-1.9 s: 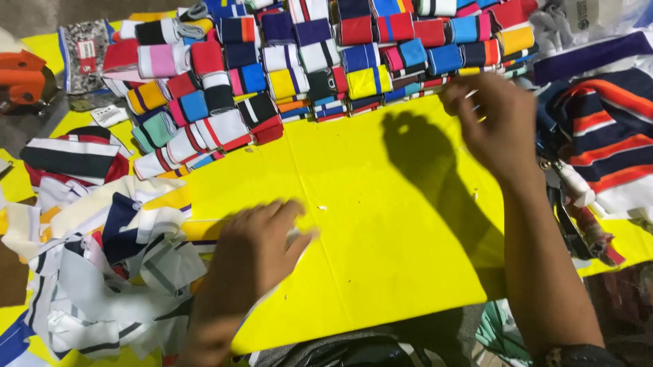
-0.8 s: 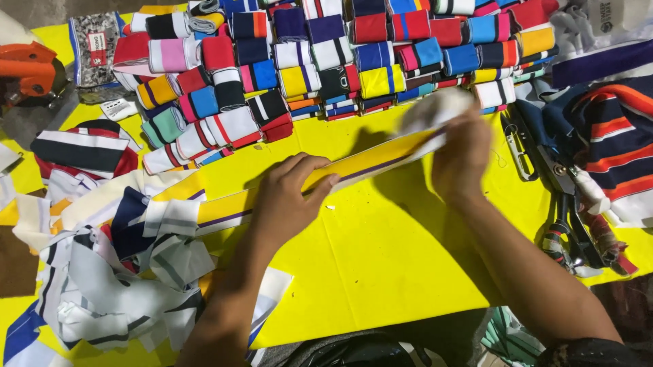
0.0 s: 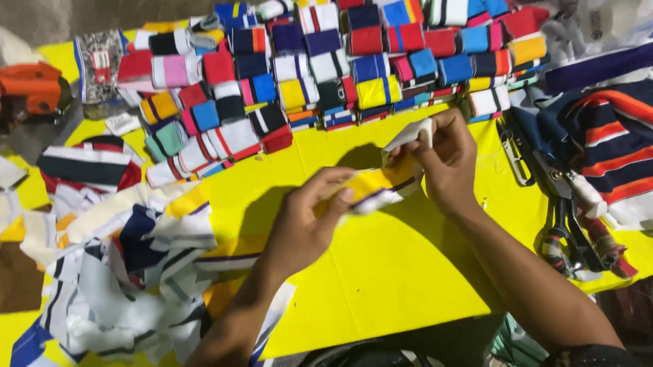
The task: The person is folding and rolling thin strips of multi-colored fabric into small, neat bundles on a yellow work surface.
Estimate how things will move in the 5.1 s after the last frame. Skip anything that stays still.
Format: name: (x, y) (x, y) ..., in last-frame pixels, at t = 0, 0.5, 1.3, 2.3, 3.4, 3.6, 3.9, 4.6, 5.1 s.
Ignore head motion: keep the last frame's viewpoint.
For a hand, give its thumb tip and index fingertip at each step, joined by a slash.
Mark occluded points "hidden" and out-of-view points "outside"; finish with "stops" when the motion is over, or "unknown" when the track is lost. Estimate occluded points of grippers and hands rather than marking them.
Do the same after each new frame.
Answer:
yellow fabric strip with purple and white stripes: (367, 190) (373, 194) (382, 204) (352, 192) (353, 200) (353, 197) (354, 206) (354, 208) (353, 201)
left hand: (349, 194)/(358, 173) (322, 226)/(308, 193) (347, 241)/(348, 240) (338, 185)/(344, 179) (346, 191)/(347, 189) (341, 191)/(342, 179) (332, 192)/(341, 178) (344, 196)/(346, 185) (352, 197)/(347, 187)
right hand: (404, 140)/(418, 133) (418, 134)/(414, 124) (407, 144)/(403, 136) (358, 201)/(344, 155) (359, 186)/(347, 177) (363, 178)/(349, 169) (373, 181)/(348, 180) (361, 186)/(351, 181) (361, 193)/(355, 184)

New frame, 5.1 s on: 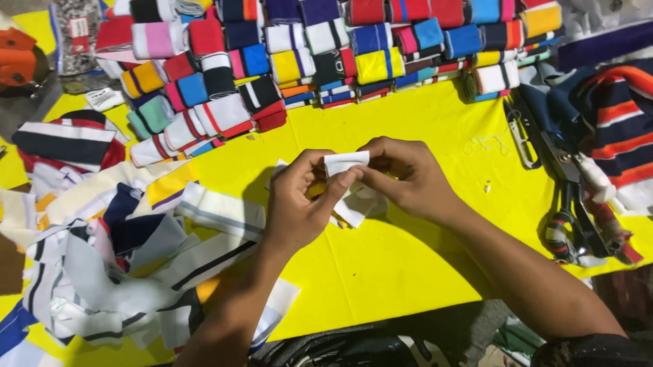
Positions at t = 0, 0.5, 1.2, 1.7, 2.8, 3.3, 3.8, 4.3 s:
left hand: (349, 176)/(344, 165) (342, 174)/(341, 160) (347, 180)/(343, 170) (345, 176)/(342, 166) (340, 174)/(345, 164) (339, 173)/(337, 159) (336, 174)/(338, 159) (316, 170)/(337, 163)
right hand: (359, 174)/(353, 164) (364, 171)/(354, 162) (370, 166)/(352, 158) (361, 170)/(353, 155) (355, 175)/(345, 147) (356, 171)/(351, 136) (360, 171)/(352, 160) (372, 170)/(352, 161)

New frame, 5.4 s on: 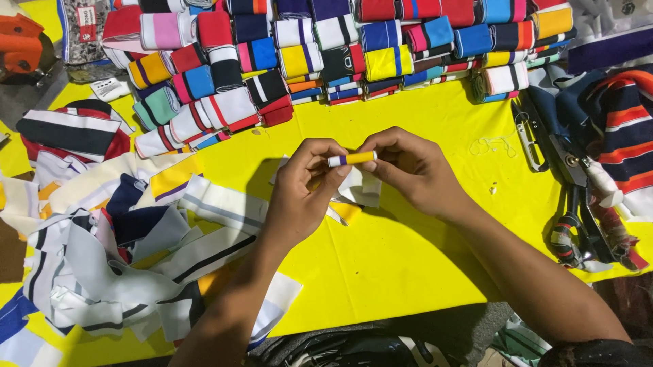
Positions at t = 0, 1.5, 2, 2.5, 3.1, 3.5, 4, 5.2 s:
yellow fabric strip with purple and white stripes: (354, 174) (355, 178) (354, 169) (353, 172) (351, 171) (351, 167) (352, 172) (341, 163)
left hand: (343, 167)/(344, 153) (334, 170)/(351, 159) (350, 172)/(344, 146) (346, 171)/(345, 153) (315, 154)/(346, 150) (349, 169)/(346, 152) (344, 174)/(345, 155) (333, 166)/(340, 151)
right hand: (368, 166)/(359, 152) (381, 162)/(360, 155) (366, 169)/(356, 156) (367, 168)/(359, 153) (381, 157)/(361, 154) (362, 170)/(354, 156) (374, 165)/(365, 149) (360, 163)/(343, 140)

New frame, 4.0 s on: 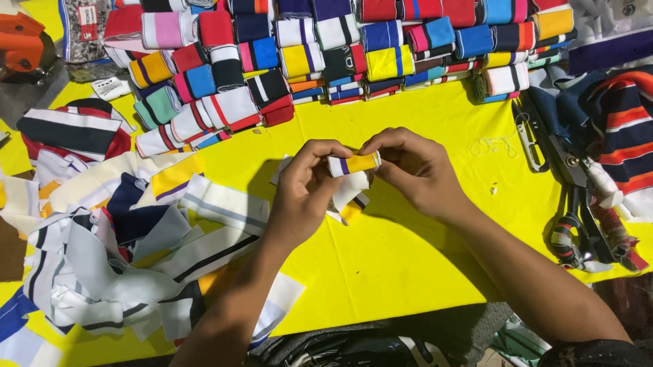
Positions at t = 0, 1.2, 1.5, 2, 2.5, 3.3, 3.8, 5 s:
yellow fabric strip with purple and white stripes: (353, 172) (342, 163) (345, 169) (350, 166) (354, 171) (349, 166) (351, 173) (344, 165)
left hand: (345, 174)/(346, 155) (334, 166)/(341, 151) (336, 168)/(343, 160) (341, 165)/(341, 154) (321, 156)/(331, 140) (346, 170)/(341, 156) (327, 168)/(343, 153) (344, 167)/(341, 154)
right hand: (375, 165)/(366, 149) (361, 163)/(344, 140) (354, 178)/(347, 162) (364, 170)/(360, 156) (380, 165)/(363, 154) (362, 172)/(349, 155) (369, 167)/(358, 154) (358, 168)/(343, 159)

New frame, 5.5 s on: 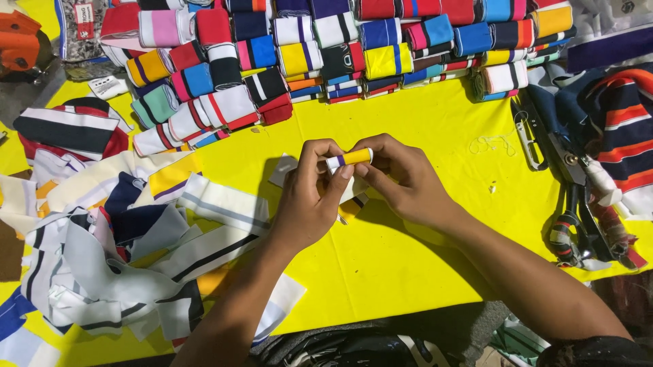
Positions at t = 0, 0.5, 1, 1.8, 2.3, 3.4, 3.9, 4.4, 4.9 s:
left hand: (347, 168)/(341, 156) (336, 164)/(339, 143) (343, 169)/(341, 154) (348, 169)/(343, 159) (342, 174)/(339, 155) (340, 167)/(343, 151) (339, 168)/(338, 159) (344, 167)/(340, 147) (341, 170)/(340, 151)
right hand: (361, 169)/(348, 154) (374, 164)/(362, 149) (368, 160)/(351, 136) (363, 161)/(355, 146) (362, 166)/(356, 149) (356, 166)/(341, 129) (362, 168)/(356, 153) (362, 166)/(355, 147) (371, 165)/(353, 146)

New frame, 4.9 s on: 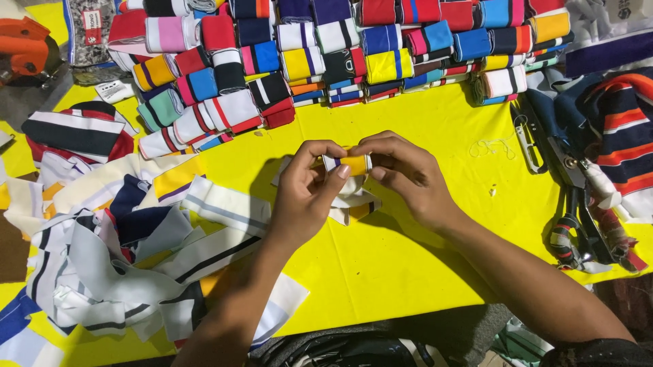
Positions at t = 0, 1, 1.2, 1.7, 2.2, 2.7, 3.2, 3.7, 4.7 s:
yellow fabric strip with purple and white stripes: (348, 172) (420, 117) (433, 116) (374, 149) (351, 168) stops
left hand: (343, 172)/(343, 154) (347, 222)/(372, 203) (347, 217)/(388, 226) (353, 179)/(333, 133) (349, 173)/(349, 158) (343, 176)/(343, 157) (338, 168)/(340, 150) (349, 175)/(344, 149) (347, 169)/(350, 157)
right hand: (373, 168)/(355, 150) (460, 101)/(458, 89) (478, 94)/(478, 82) (386, 134)/(377, 125) (362, 167)/(347, 155) (370, 160)/(351, 152) (368, 166)/(354, 152) (376, 166)/(359, 150) (366, 169)/(357, 158)

